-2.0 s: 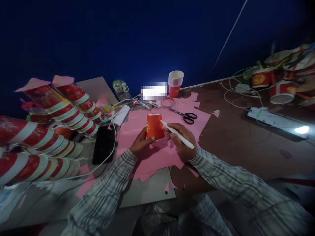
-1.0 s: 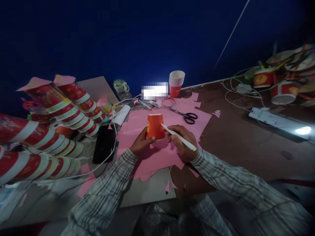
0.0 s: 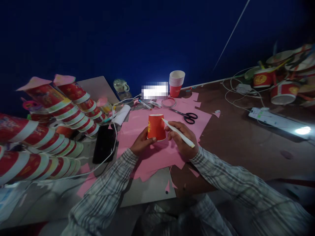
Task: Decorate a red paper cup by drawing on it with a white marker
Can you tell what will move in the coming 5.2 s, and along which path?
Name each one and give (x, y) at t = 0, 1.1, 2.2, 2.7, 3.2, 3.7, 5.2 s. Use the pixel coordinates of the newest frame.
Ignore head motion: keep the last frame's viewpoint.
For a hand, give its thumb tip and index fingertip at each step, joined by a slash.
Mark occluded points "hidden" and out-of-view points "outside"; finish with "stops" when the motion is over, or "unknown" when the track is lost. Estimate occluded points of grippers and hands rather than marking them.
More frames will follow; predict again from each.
right hand: (171, 132)/(167, 124) (170, 137)/(165, 129) (170, 135)/(166, 127) (170, 135)/(166, 128) (170, 133)/(167, 126) (171, 134)/(167, 127) (168, 138)/(164, 131)

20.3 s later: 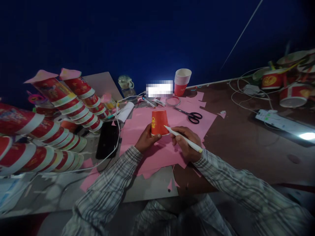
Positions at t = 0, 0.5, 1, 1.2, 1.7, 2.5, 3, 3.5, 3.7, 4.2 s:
right hand: (176, 135)/(170, 130) (171, 138)/(167, 132) (171, 139)/(167, 132) (171, 139)/(167, 133) (175, 137)/(173, 127) (175, 134)/(171, 129) stops

